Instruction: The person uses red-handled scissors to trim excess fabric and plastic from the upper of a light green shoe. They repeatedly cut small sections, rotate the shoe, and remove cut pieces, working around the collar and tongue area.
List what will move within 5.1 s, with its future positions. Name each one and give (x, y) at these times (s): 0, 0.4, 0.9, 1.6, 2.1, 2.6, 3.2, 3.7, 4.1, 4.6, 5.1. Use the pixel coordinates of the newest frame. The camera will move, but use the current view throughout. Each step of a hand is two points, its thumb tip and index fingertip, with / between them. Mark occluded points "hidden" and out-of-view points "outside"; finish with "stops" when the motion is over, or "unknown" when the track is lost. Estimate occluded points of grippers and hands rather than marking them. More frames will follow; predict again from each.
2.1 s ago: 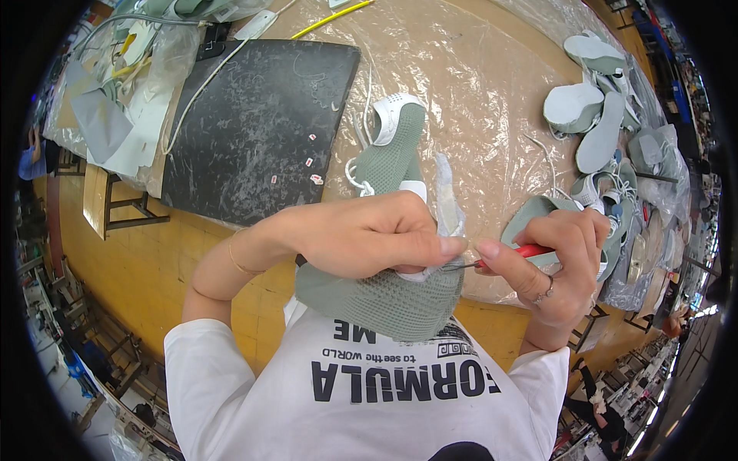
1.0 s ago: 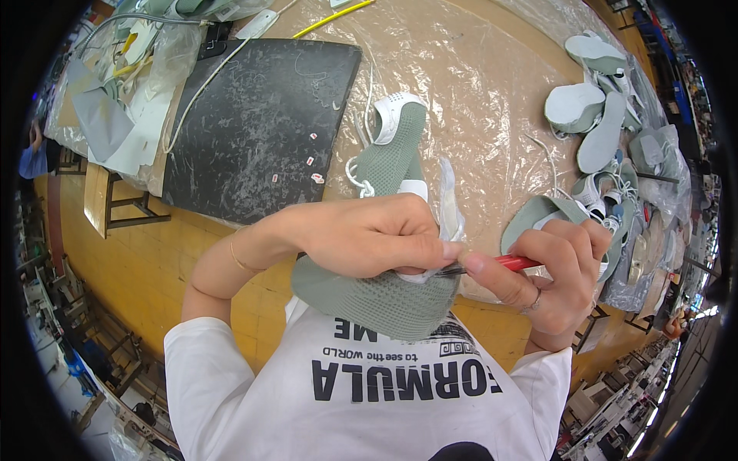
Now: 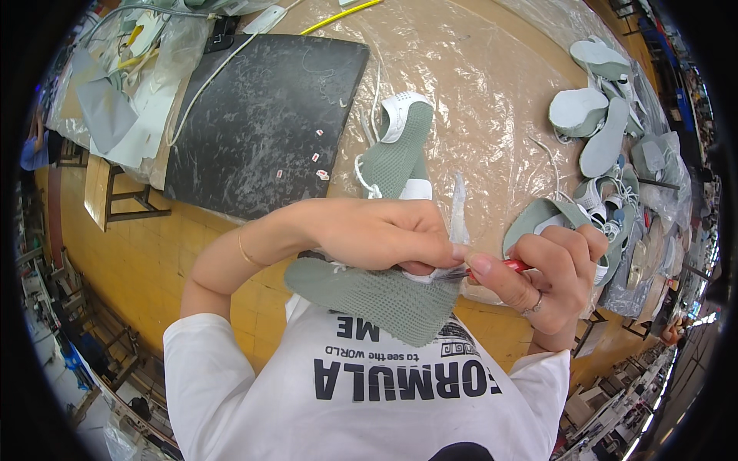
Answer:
light green knit shoe upper: (390, 297) (388, 299) (389, 287) (435, 170) (450, 176) (468, 186) (436, 267) (425, 306) (423, 307) (418, 310) (443, 229)
red-handled scissors: (487, 269) (485, 273) (502, 264) (487, 214) (533, 212) (522, 240) (498, 278) (507, 269) (508, 270) (501, 274) (576, 258)
left hand: (471, 256)/(394, 271) (469, 259)/(392, 273) (457, 236)/(389, 261) (419, 175)/(410, 205) (429, 205)/(420, 239) (455, 182)/(445, 195) (456, 223)/(406, 259) (479, 254)/(401, 284) (477, 256)/(408, 289) (474, 267)/(419, 298) (436, 180)/(398, 239)
right hand: (483, 269)/(467, 252) (479, 278)/(462, 259) (485, 271)/(491, 257) (440, 194)/(436, 172) (477, 206)/(465, 177) (489, 202)/(479, 170) (464, 293)/(474, 269) (495, 270)/(491, 257) (496, 270)/(485, 258) (478, 275)/(472, 271) (520, 278)/(544, 221)

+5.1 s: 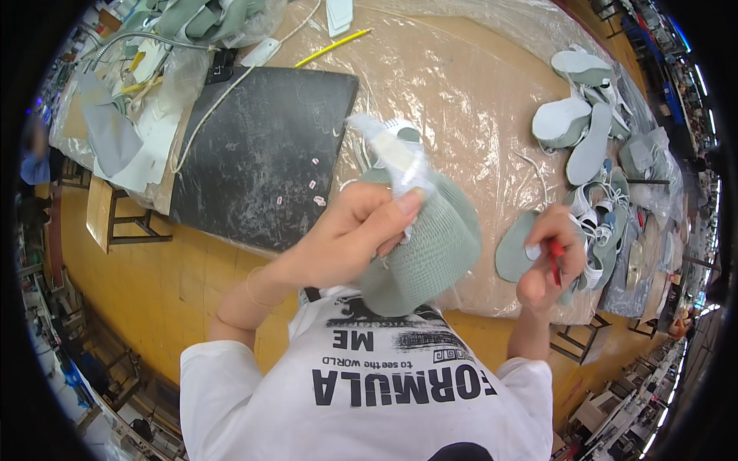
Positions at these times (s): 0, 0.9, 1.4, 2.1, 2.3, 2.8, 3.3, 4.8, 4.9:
light green knit shoe upper: (427, 242) (441, 221) (465, 220) (446, 216) (439, 241) (439, 239) (450, 231) (428, 324) (428, 323)
red-handled scissors: (556, 259) (512, 246) (524, 265) (506, 249) (495, 268) (497, 256) (509, 268) (502, 289) (502, 289)
left hand: (418, 199)/(388, 254) (417, 240)/(415, 254) (461, 280)/(407, 236) (427, 230)/(417, 243) (423, 238)/(396, 268) (422, 219)/(386, 266) (447, 234)/(424, 236) (445, 285)/(390, 306) (445, 285)/(391, 306)
right hand: (502, 283)/(524, 229) (465, 237)/(447, 209) (499, 235)/(482, 202) (467, 232)/(449, 210) (456, 246)/(447, 211) (458, 244)/(447, 202) (476, 241)/(468, 200) (484, 302)/(480, 276) (482, 303)/(479, 275)

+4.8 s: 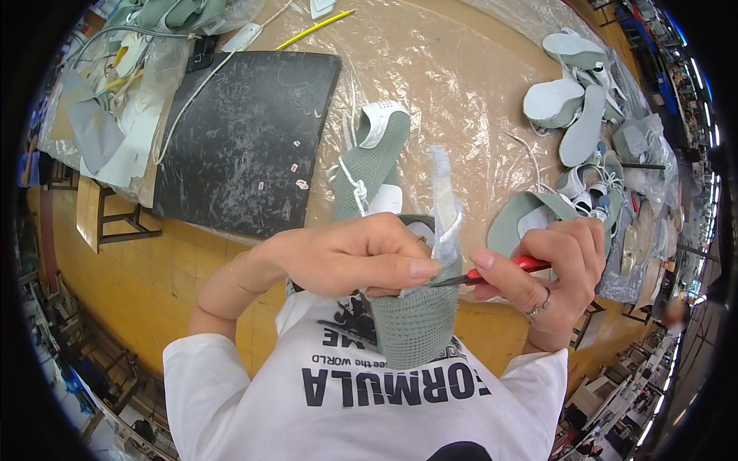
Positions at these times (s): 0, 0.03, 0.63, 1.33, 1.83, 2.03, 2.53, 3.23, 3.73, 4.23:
light green knit shoe upper: (415, 311) (415, 311) (414, 313) (411, 312) (420, 288) (425, 188) (414, 174) (431, 202) (439, 199) (409, 272)
red-handled scissors: (496, 272) (495, 272) (493, 270) (490, 275) (520, 246) (523, 242) (485, 228) (520, 224) (511, 218) (520, 299)
left hand: (432, 268)/(373, 292) (432, 269)/(374, 292) (439, 273)/(383, 295) (440, 274)/(385, 297) (429, 246)/(383, 267) (407, 212)/(382, 229) (402, 206)/(392, 214) (398, 214)/(392, 244) (426, 215)/(428, 208) (422, 227)/(378, 262)
right hand: (476, 287)/(470, 258) (474, 288)/(470, 257) (476, 289)/(475, 260) (470, 281)/(463, 265) (498, 264)/(525, 228) (496, 274)/(496, 224) (411, 210)/(417, 177) (448, 207)/(438, 172) (456, 200)/(443, 171) (481, 315)/(496, 268)

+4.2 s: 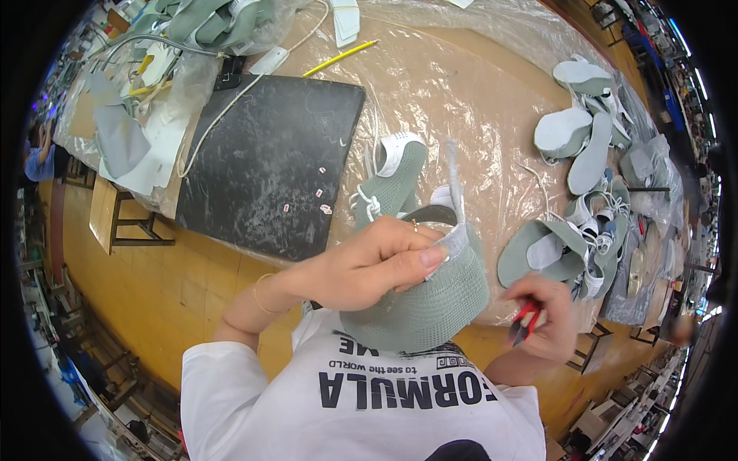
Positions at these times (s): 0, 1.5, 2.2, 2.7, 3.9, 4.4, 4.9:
light green knit shoe upper: (429, 294) (413, 319) (408, 320) hidden (418, 282) (429, 214) (447, 244)
red-handled scissors: (526, 319) (486, 290) (485, 292) (492, 286) (558, 265) (489, 257) (526, 262)
left hand: (442, 254)/(401, 285) (459, 275)/(408, 297) (461, 275)/(412, 295) unknown
right hand: (490, 334)/(505, 291) (483, 285)/(473, 272) (482, 286)/(469, 272) (487, 279)/(475, 272) (515, 298)/(537, 246) (441, 261)/(446, 228) (470, 248)/(474, 215)

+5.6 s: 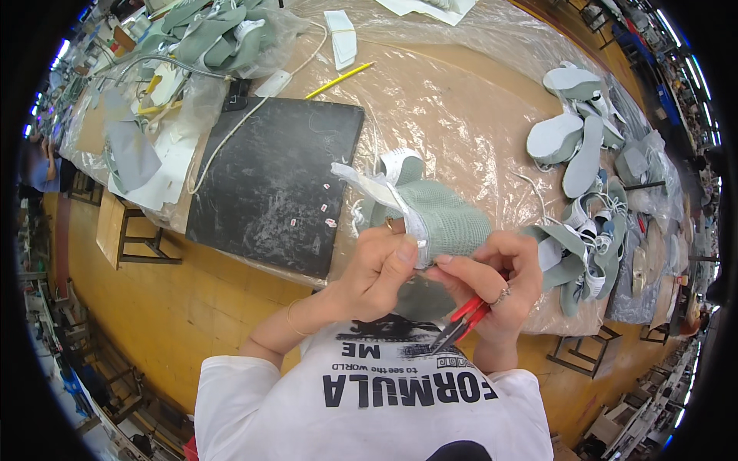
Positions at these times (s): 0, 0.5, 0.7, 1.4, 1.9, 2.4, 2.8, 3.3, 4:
light green knit shoe upper: (436, 228) (435, 244) (439, 238) (434, 247) (435, 243) (435, 239) (405, 237) (419, 229) (430, 224)
red-handled scissors: (467, 317) (486, 301) (471, 308) (480, 303) (459, 313) (452, 310) (505, 273) (496, 273) (506, 299)
left hand: (415, 247)/(430, 266) (420, 242)/(413, 274) (421, 243)/(416, 275) (414, 251)/(403, 288) (426, 261)/(425, 284) (423, 262)/(419, 286) (405, 300)/(416, 236) (412, 264)/(418, 226) (422, 241)/(432, 250)
right hand: (434, 275)/(448, 255) (438, 284)/(453, 270) (432, 283)/(447, 264) (431, 283)/(446, 275) (430, 288)/(441, 274) (437, 283)/(445, 273) (489, 282)/(476, 259) (459, 252)/(466, 236) (469, 280)/(476, 272)

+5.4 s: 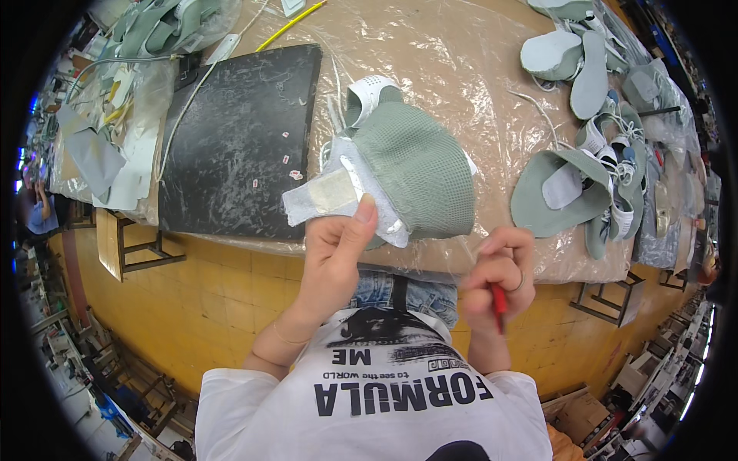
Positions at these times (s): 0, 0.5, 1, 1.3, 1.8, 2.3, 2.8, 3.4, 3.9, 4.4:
light green knit shoe upper: (404, 179) (417, 199) (421, 201) (428, 197) (429, 134) (432, 95) (457, 89) (483, 69) (436, 41) (429, 76)
red-handled scissors: (498, 301) (452, 293) (466, 300) (502, 279) (488, 229) (509, 192) (532, 160) (519, 144) (485, 123) (554, 165)
left hand: (363, 205)/(375, 253) (405, 229)/(416, 231) (421, 248)/(419, 251) (422, 237)/(420, 238) (428, 181)/(424, 181) (428, 131)/(423, 134) (470, 128)/(462, 128) (446, 67)/(452, 74) (422, 77)/(426, 62) (414, 135)/(413, 94)
right hand: (438, 292)/(463, 273) (438, 251)/(434, 239) (443, 262)/(444, 253) (456, 259)/(470, 257) (432, 207)/(458, 184) (444, 166)/(470, 130) (481, 153)/(500, 137) (492, 154)/(534, 113) (465, 124)/(496, 86) (519, 152)/(556, 109)

